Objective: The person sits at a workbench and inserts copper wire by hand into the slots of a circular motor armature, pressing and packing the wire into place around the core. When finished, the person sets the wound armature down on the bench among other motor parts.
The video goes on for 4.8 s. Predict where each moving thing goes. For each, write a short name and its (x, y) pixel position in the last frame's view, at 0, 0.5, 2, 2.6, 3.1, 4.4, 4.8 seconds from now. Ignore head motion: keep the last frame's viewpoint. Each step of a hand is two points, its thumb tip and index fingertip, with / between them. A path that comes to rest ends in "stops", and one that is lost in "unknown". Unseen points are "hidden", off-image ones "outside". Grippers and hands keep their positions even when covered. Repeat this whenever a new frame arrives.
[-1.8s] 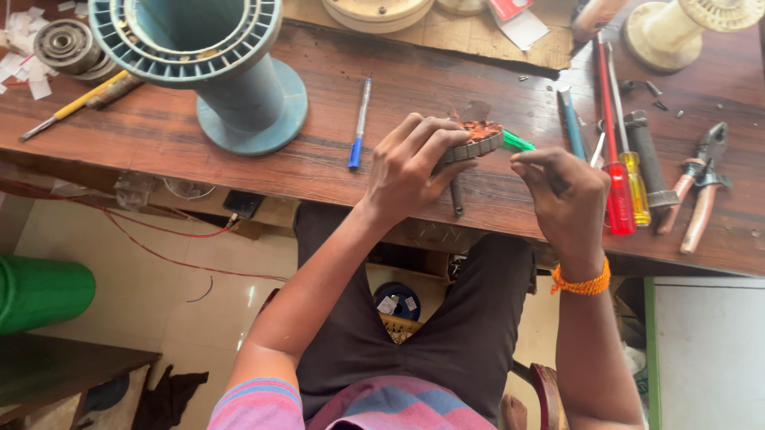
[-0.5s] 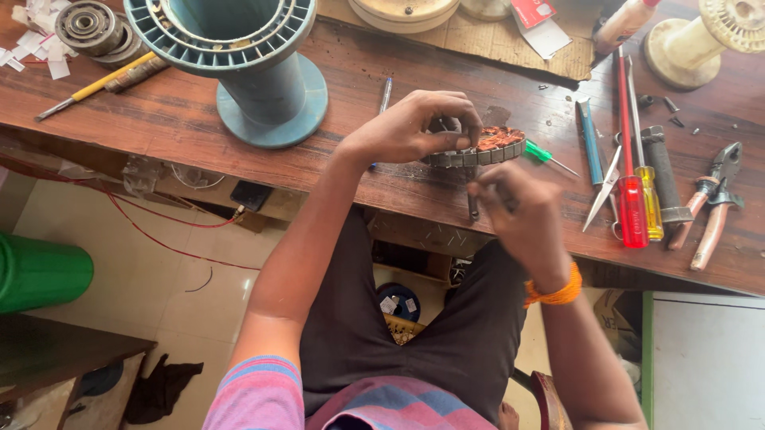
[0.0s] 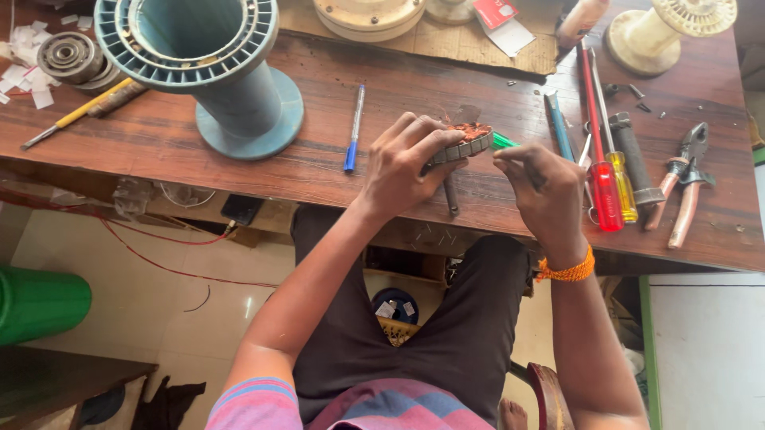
circular motor armature with copper windings: (457, 143) (450, 150) (445, 145) (452, 148) (443, 154) (440, 156) (440, 165)
left hand: (462, 161)/(460, 134) (460, 168)/(460, 138) (440, 145)/(452, 132) (456, 166)/(458, 135) (449, 171)/(450, 140) (430, 186)/(446, 149) (421, 191)/(430, 163)
right hand: (498, 160)/(502, 152) (475, 149)/(486, 146) (450, 168)/(454, 165) (487, 176)/(488, 170) (464, 134)/(469, 129) (436, 190)/(446, 190) (430, 196)/(438, 203)

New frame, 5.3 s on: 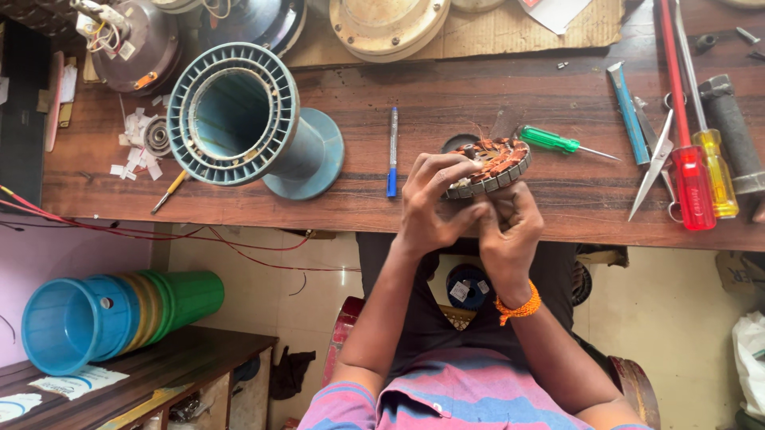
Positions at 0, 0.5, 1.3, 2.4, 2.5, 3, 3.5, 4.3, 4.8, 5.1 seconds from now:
left hand: (482, 201)/(475, 166) (482, 191)/(479, 163) (481, 174)/(474, 146) (463, 179)/(474, 161) (472, 195)/(472, 161) (494, 178)/(470, 162) (487, 149)/(482, 123) (495, 192)/(493, 154) (484, 183)/(479, 157) (486, 180)/(478, 155)
right hand: (479, 200)/(487, 195) (525, 194)/(526, 189) (487, 132)/(496, 128) (480, 196)/(477, 196) (483, 198)/(479, 197) (521, 173)/(526, 170) (481, 127)/(497, 123) (503, 194)/(506, 195) (506, 167)/(509, 160) (497, 167)/(503, 161)

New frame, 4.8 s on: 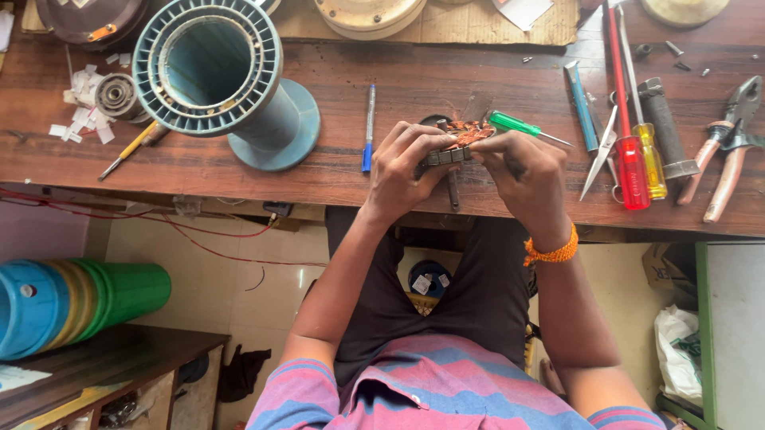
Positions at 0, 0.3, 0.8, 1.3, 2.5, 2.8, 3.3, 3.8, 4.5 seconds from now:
left hand: (455, 166)/(452, 139) (457, 163)/(451, 137) (465, 163)/(455, 137) (468, 163)/(454, 138) (442, 162)/(446, 137) (468, 158)/(466, 128) (452, 169)/(446, 145) (461, 139)/(455, 109) (440, 158)/(444, 148)
right hand: (476, 150)/(480, 143) (468, 149)/(474, 143) (475, 151)/(483, 145) (468, 120)/(474, 114) (461, 178)/(460, 175) (477, 169)/(479, 165) (467, 160)/(471, 154) (457, 116)/(468, 111) (452, 174)/(461, 172)

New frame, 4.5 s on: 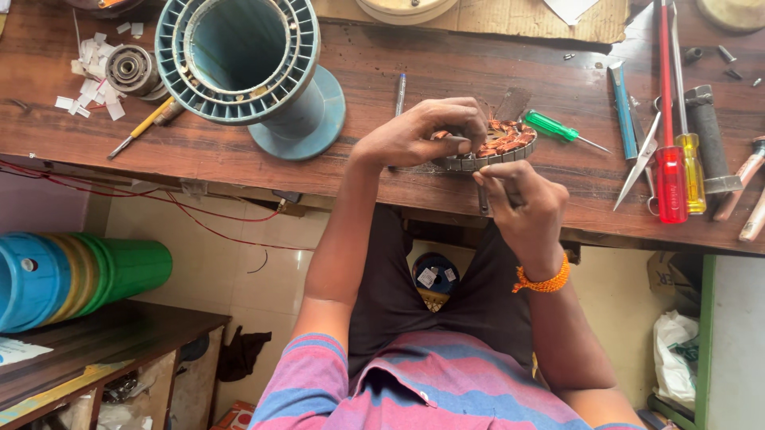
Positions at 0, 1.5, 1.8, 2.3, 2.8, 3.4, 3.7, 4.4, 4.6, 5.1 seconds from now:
left hand: (471, 155)/(475, 145) (499, 137)/(500, 117) (483, 145)/(490, 137) (478, 169)/(488, 130) (494, 165)/(495, 135) (496, 138)/(487, 89) (488, 144)/(490, 133) (499, 170)/(503, 133) (493, 162)/(498, 133) (499, 163)/(492, 128)
right hand: (480, 172)/(491, 171) (495, 115)/(514, 112) (487, 138)/(504, 137) (485, 179)/(490, 184) (532, 165)/(543, 162) (490, 108)/(507, 104) (490, 131)/(507, 128) (504, 181)/(503, 177) (529, 168)/(536, 163) (497, 120)/(505, 115)

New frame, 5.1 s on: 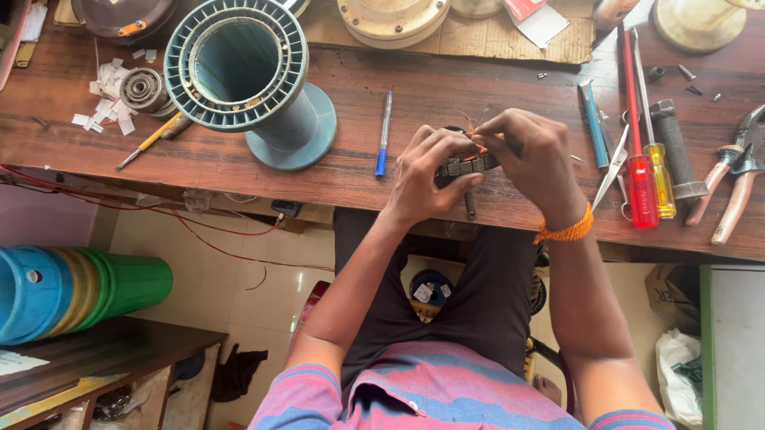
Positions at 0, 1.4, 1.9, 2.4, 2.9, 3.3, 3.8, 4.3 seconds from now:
left hand: (481, 174)/(474, 141) (479, 174)/(460, 153) (484, 176)/(462, 151) (483, 154)/(485, 145) (465, 165)/(470, 151) (484, 179)/(485, 151) (478, 179)/(473, 149) (479, 149)/(485, 140)
right hand: (478, 134)/(484, 129) (514, 172)/(519, 166) (486, 141)/(491, 135) (476, 127)/(496, 123) (466, 188)/(478, 194) (515, 183)/(520, 180) (488, 138)/(493, 137) (474, 131)/(502, 130)

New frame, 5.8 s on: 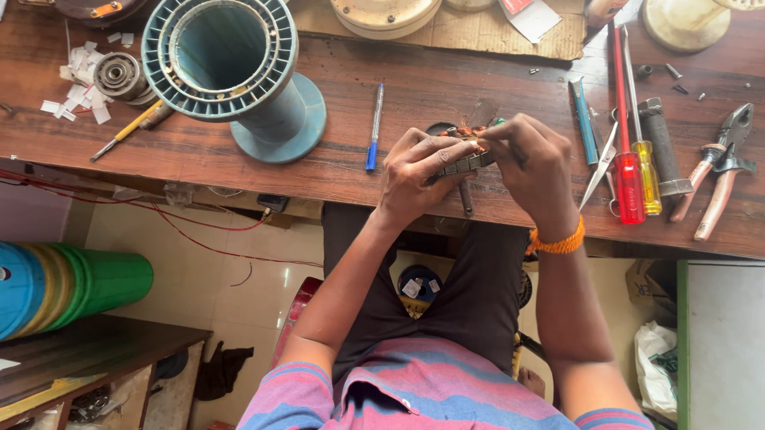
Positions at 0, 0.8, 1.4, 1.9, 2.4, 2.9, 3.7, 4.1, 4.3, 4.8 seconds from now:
left hand: (470, 174)/(474, 142) (465, 148)/(467, 141) (453, 166)/(461, 145) (468, 170)/(470, 144) (465, 173)/(464, 145) (446, 134)/(448, 136) (463, 157)/(466, 145) (447, 157)/(458, 145) (447, 157)/(457, 144) (463, 175)/(466, 147)
right hand: (484, 134)/(491, 133) (462, 152)/(481, 142) (465, 185)/(470, 190) (497, 178)/(499, 175) (471, 142)/(475, 139) (456, 148)/(474, 143) (460, 163)/(472, 161) (454, 174)/(466, 177) (453, 177)/(462, 180) (462, 175)/(461, 172)

